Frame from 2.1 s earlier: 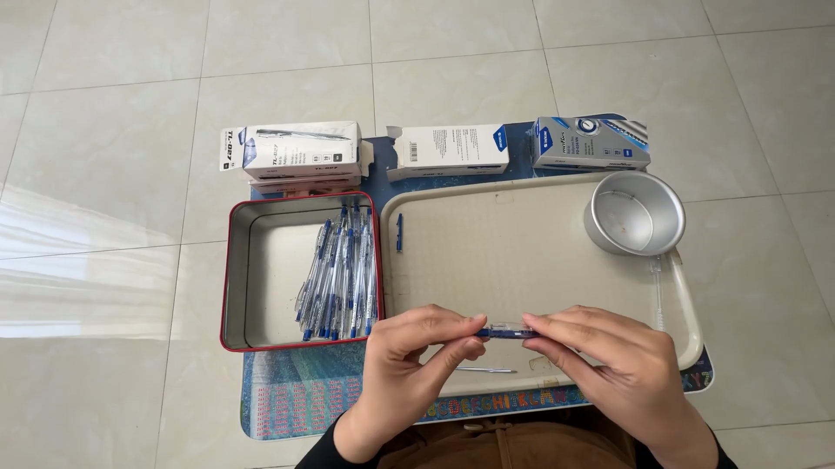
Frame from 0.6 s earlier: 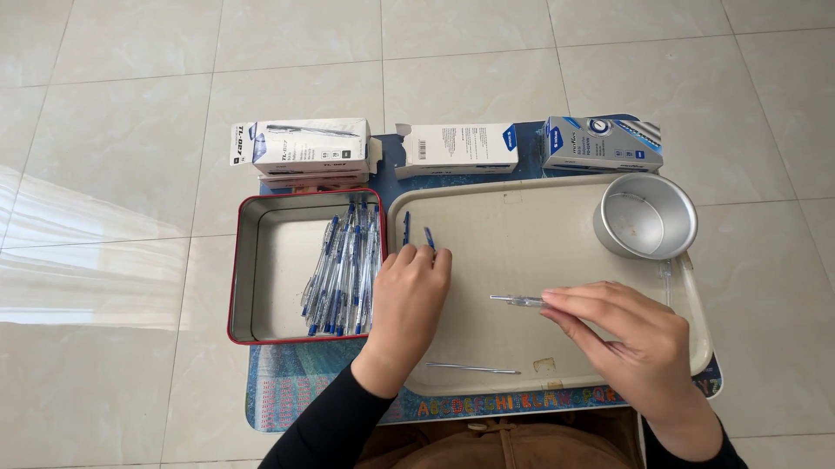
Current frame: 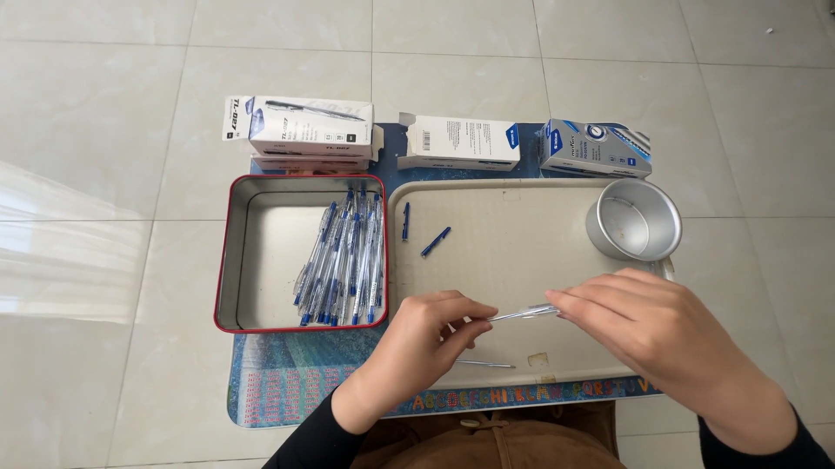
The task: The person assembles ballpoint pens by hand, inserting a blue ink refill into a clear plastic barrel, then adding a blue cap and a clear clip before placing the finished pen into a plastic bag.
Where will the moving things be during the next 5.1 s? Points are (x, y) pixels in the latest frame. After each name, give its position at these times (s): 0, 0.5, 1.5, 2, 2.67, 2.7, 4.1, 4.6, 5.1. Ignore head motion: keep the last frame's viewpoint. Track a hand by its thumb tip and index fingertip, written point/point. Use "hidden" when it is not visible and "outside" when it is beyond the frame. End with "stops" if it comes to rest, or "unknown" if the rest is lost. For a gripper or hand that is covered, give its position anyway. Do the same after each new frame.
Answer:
clear pen barrel: (561, 307) (646, 305) (665, 300) (663, 297) stops
clear pen barrel: hidden hidden hidden (318, 245) (525, 288) (523, 286) (565, 295) (553, 286) (557, 293)
blue pen clip: hidden hidden hidden hidden (516, 272) (512, 277) (428, 247) (441, 239) (441, 239)
pen ink refill: (519, 314) (490, 330) (472, 347) (476, 333) stops
pen ink refill: hidden hidden hidden hidden hidden hidden (488, 285) (517, 287) (503, 306)
left hand: (487, 328)/(497, 319) (425, 341)/(441, 328) (432, 346)/(437, 324) (301, 267)/(300, 269) (522, 328)/(513, 324) (529, 326)/(521, 325) (415, 271)/(415, 271) (474, 282)/(476, 257) (478, 316)/(488, 317)
right hand: (576, 312)/(552, 297) (636, 318)/(632, 298) (667, 281)/(678, 291) (620, 255)/(623, 252) (519, 315)/(511, 291) (514, 315)/(506, 292) (557, 304)/(543, 289) (550, 297)/(538, 282) (570, 300)/(549, 290)

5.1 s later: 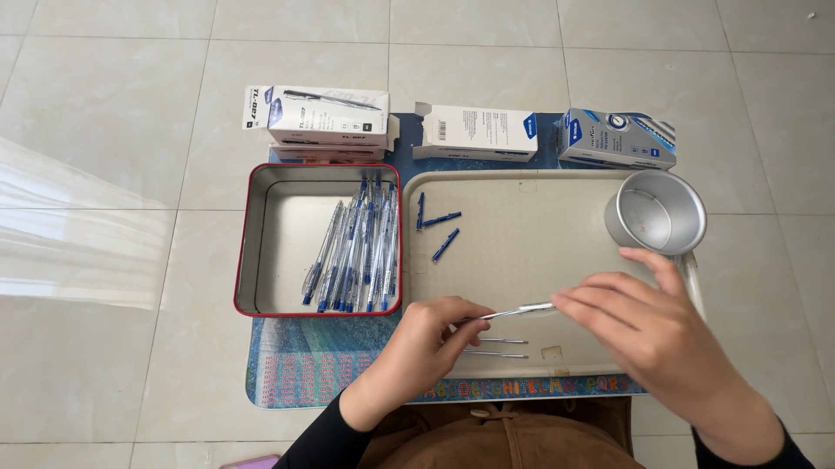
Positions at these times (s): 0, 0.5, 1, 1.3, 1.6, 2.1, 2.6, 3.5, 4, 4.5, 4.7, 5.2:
clear pen barrel: (568, 302) (587, 321) (687, 223) (721, 297) (695, 299) hidden hidden (694, 296) stops
clear pen barrel: hidden hidden hidden hidden (334, 247) (335, 238) (319, 226) (554, 303) (564, 305) (563, 304) (562, 305) (589, 292)
blue pen clip: hidden hidden hidden hidden hidden hidden hidden (499, 314) (501, 319) (500, 314) (495, 316) (443, 256)
pen ink refill: (511, 311) (509, 317) (464, 313) (463, 320) (460, 326) (469, 331) stops
left hand: (483, 323)/(494, 324) (474, 324)/(485, 314) (434, 320)/(459, 301) (437, 322)/(459, 304) (429, 337)/(458, 306) (308, 266)/(307, 259) (292, 249)/(297, 248) (509, 311)/(508, 305) (521, 320)/(518, 303) (508, 300)/(498, 310) (501, 299)/(495, 316) (467, 259)/(457, 269)
right hand: (581, 311)/(558, 299) (549, 336)/(541, 285) (659, 236)/(670, 207) (714, 304)/(723, 272) (692, 302)/(713, 272) (606, 284)/(626, 225) (566, 294)/(572, 240) (555, 306)/(546, 281) (560, 311)/(560, 287) (556, 310)/(557, 294) (554, 313)/(554, 294) (581, 300)/(580, 285)

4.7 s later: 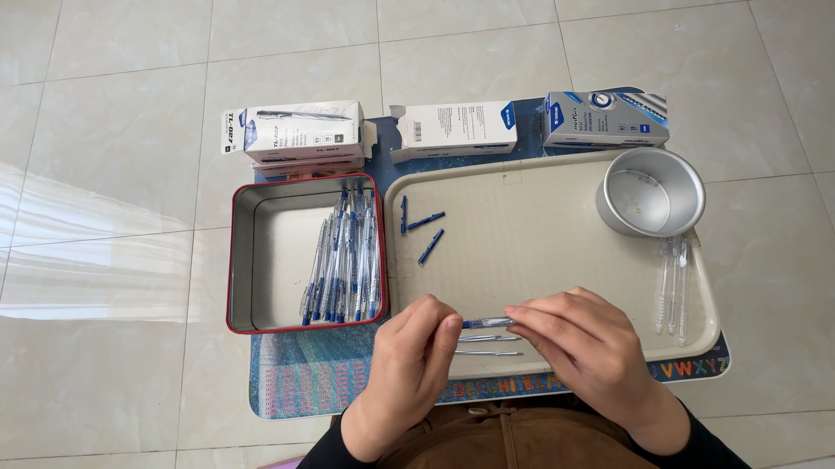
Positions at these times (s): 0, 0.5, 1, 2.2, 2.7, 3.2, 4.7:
clear pen barrel: (517, 320) (549, 305) (514, 308) (599, 302) (748, 172) (717, 245) (719, 286)
blue pen clip: (479, 323) (421, 267) (423, 228) stops
pen ink refill: hidden (501, 301) (501, 301) (500, 306) (468, 306) (479, 307) (456, 334)
left hand: (452, 318)/(451, 335) (417, 278)/(409, 289) (482, 329)/(494, 284) (455, 320)/(465, 310) (419, 326)/(438, 306) (413, 333)/(448, 304) (283, 259)/(277, 261)
right hand: (512, 328)/(508, 309) (544, 310)/(540, 295) (554, 290)/(527, 294) (558, 309)/(550, 308) (729, 175)/(726, 192) (706, 241)/(701, 270) unknown

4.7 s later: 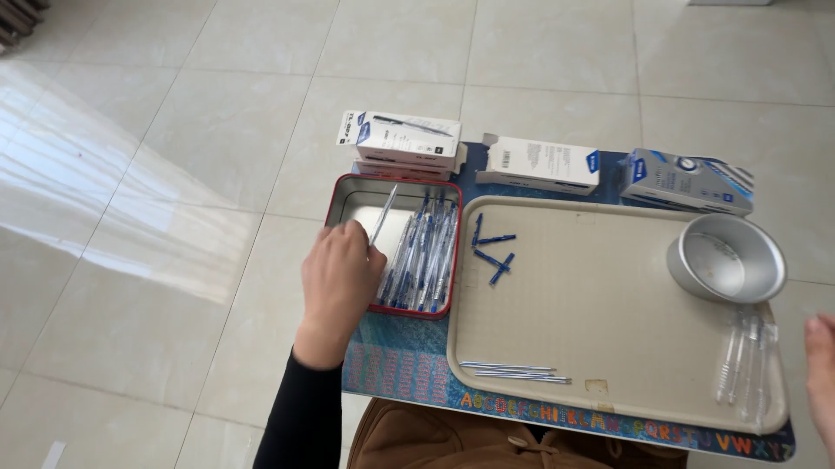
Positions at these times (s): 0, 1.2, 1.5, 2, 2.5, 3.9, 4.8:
clear pen barrel: (380, 224) (620, 312) (644, 306) (633, 303) (634, 294) outside hidden
blue pen clip: hidden (569, 303) (552, 287) (494, 241) stops
pen ink refill: hidden hidden hidden (556, 290) (574, 300) (536, 329) (524, 326)
left hand: (366, 255)/(361, 256) (560, 306)/(561, 297) (538, 280)/(542, 280) (485, 270)/(496, 257) (527, 308)/(537, 305) (496, 330)/(502, 325) (401, 246)/(383, 245)

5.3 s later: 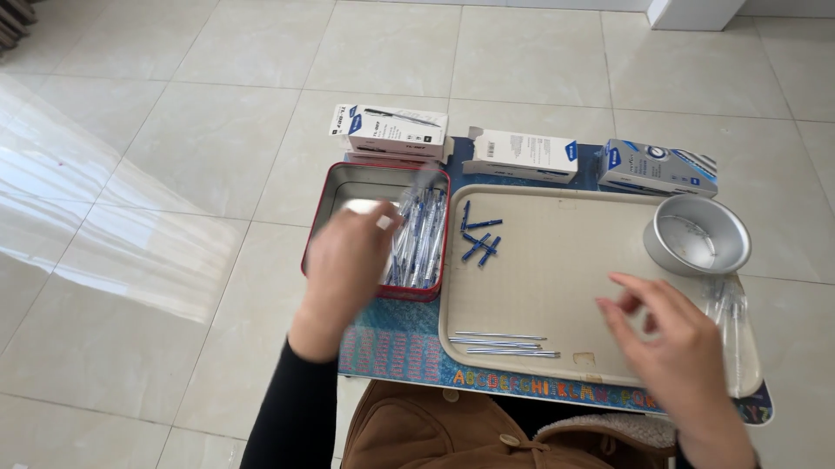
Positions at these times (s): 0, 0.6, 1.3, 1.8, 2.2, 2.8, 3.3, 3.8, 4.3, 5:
clear pen barrel: (404, 202) (560, 315) (564, 319) (591, 318) (590, 315) (581, 299) (663, 287) (702, 282) (763, 326) hidden
blue pen clip: hidden (520, 314) (528, 316) (490, 292) (476, 242) (473, 237) (473, 237) (473, 237) (473, 237) hidden
pen ink refill: hidden hidden hidden (544, 300) (548, 302) (554, 304) (532, 307) (518, 303) (514, 309) (523, 322)
left hand: (388, 231)/(392, 232) (516, 319)/(514, 313) (516, 308)/(507, 320) (471, 281)/(474, 294) (476, 258)/(486, 251) (533, 317)/(547, 309) (503, 318)/(512, 323) (474, 311)/(488, 297) (470, 318)/(483, 303) (490, 262)/(490, 219)
right hand: (598, 311)/(606, 278) (573, 332)/(550, 306) (559, 332)/(550, 303) (579, 328)/(566, 305) (586, 317)/(567, 299) (590, 300)/(573, 300) (645, 303)/(621, 273) (660, 276)/(658, 271) (766, 318)/(764, 303) (723, 307)/(738, 303)

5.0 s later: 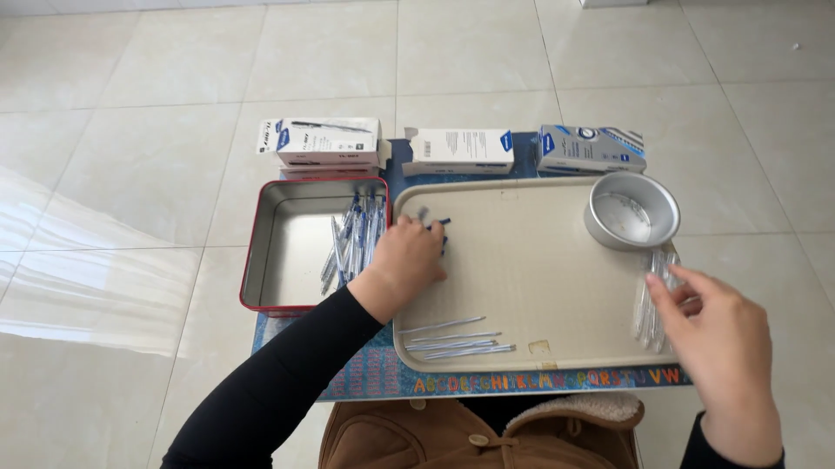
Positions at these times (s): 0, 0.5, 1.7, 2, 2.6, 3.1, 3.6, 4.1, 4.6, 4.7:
clear pen barrel: hidden hidden (529, 314) (544, 314) (538, 319) (545, 326) (543, 322) (557, 313) (579, 303) (579, 302)
blue pen clip: hidden hidden hidden (513, 315) (508, 313) (515, 320) (513, 319) (465, 313) (444, 238) (439, 203)
left hand: (439, 265)/(433, 222) (417, 206)/(427, 205) (525, 324)/(529, 314) (498, 328)/(498, 317) (487, 319)/(491, 302) (495, 322)/(497, 314) (491, 320)/(486, 328) (435, 302)/(441, 310) (437, 245)/(432, 255) (431, 222)/(425, 234)
right hand: (651, 282)/(667, 275) (614, 299)/(618, 293) (540, 312)/(523, 295) (559, 314)/(548, 286) (558, 327)/(534, 307) (540, 339)/(528, 312) (538, 332)/(530, 310) (551, 324)/(543, 306) (576, 314)/(568, 298) (574, 314)/(568, 298)

